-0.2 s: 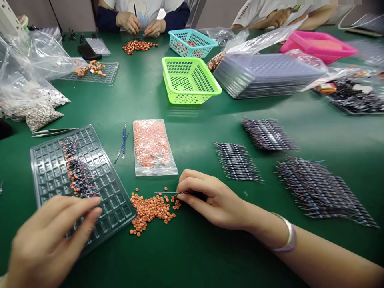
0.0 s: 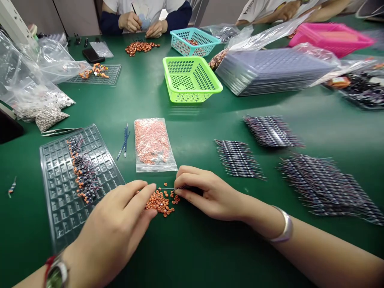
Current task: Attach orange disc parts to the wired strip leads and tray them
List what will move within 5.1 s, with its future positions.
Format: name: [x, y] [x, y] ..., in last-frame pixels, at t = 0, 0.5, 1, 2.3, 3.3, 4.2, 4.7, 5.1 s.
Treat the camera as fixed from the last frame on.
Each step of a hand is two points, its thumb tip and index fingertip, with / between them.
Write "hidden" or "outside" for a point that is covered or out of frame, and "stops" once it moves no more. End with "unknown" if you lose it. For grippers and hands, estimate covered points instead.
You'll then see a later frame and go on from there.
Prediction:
wired circuit board strip: hidden hidden hidden hidden hidden [188, 200] [186, 237] [191, 191]
thin dark blue stick tool: [166, 189] [170, 188] [170, 188] [173, 192] hidden [170, 183] [163, 212] [182, 166]
left hand: [149, 209]/[155, 188] [160, 194]/[163, 190] [159, 193]/[162, 190] [166, 194]/[168, 191] [168, 191]/[174, 195] [180, 199]/[174, 194] [164, 227]/[173, 225] [94, 200]/[100, 197]
right hand: [178, 187]/[183, 198] [181, 187]/[186, 197] [181, 187]/[187, 197] [180, 190]/[181, 200] [180, 190]/[183, 203] [183, 193]/[183, 191] [179, 237]/[174, 225] [189, 182]/[184, 185]

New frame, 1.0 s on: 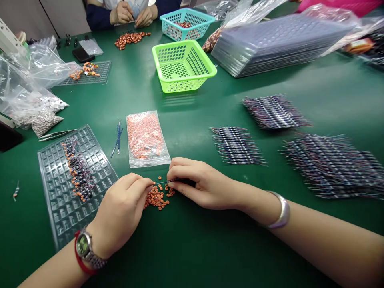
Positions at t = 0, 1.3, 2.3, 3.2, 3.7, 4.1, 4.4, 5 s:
wired circuit board strip: hidden hidden hidden [175, 193] [173, 229] [177, 185] [174, 175] [178, 175]
thin dark blue stick tool: [161, 182] [163, 186] hidden [157, 178] [149, 207] [168, 160] [152, 171] [155, 168]
left hand: [149, 188]/[154, 185] [157, 189]/[160, 185] [159, 185]/[167, 189] [168, 192]/[163, 188] [155, 221]/[161, 218] [87, 199]/[93, 196] [76, 195]/[79, 189] [146, 172]/[152, 165]
right hand: [172, 180]/[177, 190] [170, 183]/[172, 194] [170, 183]/[174, 196] [169, 187]/[171, 184] [162, 229]/[162, 218] [171, 176]/[173, 178] [172, 172]/[163, 177] [165, 172]/[170, 182]

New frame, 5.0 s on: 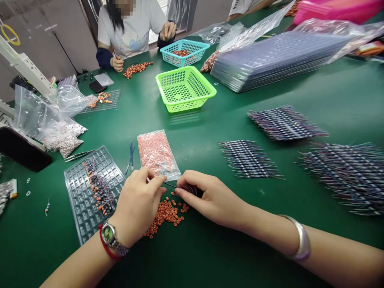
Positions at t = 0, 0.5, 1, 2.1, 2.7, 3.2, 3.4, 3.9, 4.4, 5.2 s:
wired circuit board strip: [192, 190] [192, 191] [191, 191] [190, 194] [188, 194] [191, 195] [195, 190] [180, 207] [183, 220] [189, 205]
thin dark blue stick tool: [169, 184] [172, 186] [173, 186] hidden hidden hidden [172, 185] [165, 192] [170, 208] [174, 191]
left hand: [161, 188]/[167, 181] [167, 183]/[168, 186] [167, 183]/[169, 187] [172, 187]/[176, 191] [170, 184]/[176, 192] [169, 184]/[177, 192] [171, 185]/[175, 180] [175, 212]/[177, 213] [176, 223]/[182, 222] [98, 211]/[98, 214]
right hand: [179, 188]/[185, 197] [178, 188]/[183, 198] [179, 188]/[183, 197] [181, 190]/[182, 200] [180, 191]/[179, 200] [180, 191]/[181, 200] [180, 187]/[183, 195] [176, 203]/[179, 202] [178, 215]/[182, 221] [185, 200]/[187, 202]

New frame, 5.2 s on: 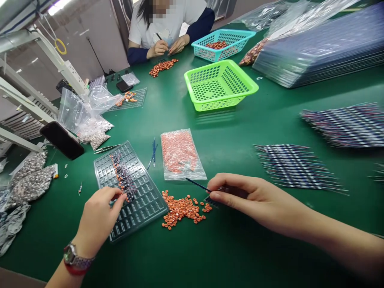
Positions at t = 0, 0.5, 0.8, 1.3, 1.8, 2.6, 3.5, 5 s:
wired circuit board strip: [214, 200] [221, 195] [225, 192] [232, 196] [231, 200] [231, 202] [226, 206] [226, 212]
thin dark blue stick tool: [198, 185] [197, 183] [200, 188] [204, 190] [209, 193] [210, 193] hidden [204, 184]
left hand: [124, 194]/[123, 197] [191, 196]/[189, 175] [197, 190]/[199, 182] [195, 189]/[198, 182] [204, 190]/[208, 189] [205, 191]/[208, 191] [208, 197]/[212, 201] [215, 212]/[215, 213]
right hand: [210, 194]/[211, 198] [215, 187]/[207, 187] [213, 189]/[215, 196] [218, 194]/[223, 203] [217, 195]/[227, 207] [217, 196]/[229, 208] [215, 200]/[230, 212] [218, 199]/[225, 207]

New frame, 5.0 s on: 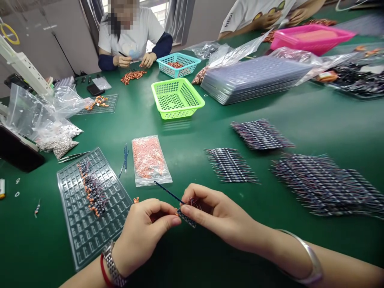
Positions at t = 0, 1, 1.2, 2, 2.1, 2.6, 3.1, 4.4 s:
wired circuit board strip: [188, 217] [191, 222] stops
thin dark blue stick tool: [169, 192] [176, 191] [177, 191] [179, 190] [179, 188] [179, 190] [179, 191] [175, 191]
left hand: [179, 217]/[180, 218] [185, 220]/[182, 221] [184, 215]/[183, 224] [183, 210]/[181, 222] [184, 211]/[181, 221] [185, 213]/[181, 223] [184, 211]/[179, 223] [183, 216]/[178, 226]
right hand: [180, 206]/[187, 212] [182, 206]/[188, 208] [181, 207]/[189, 208] [186, 205]/[188, 207] [189, 205]/[187, 208] [184, 211]/[187, 211] [183, 210]/[188, 211] [187, 213]/[187, 210]

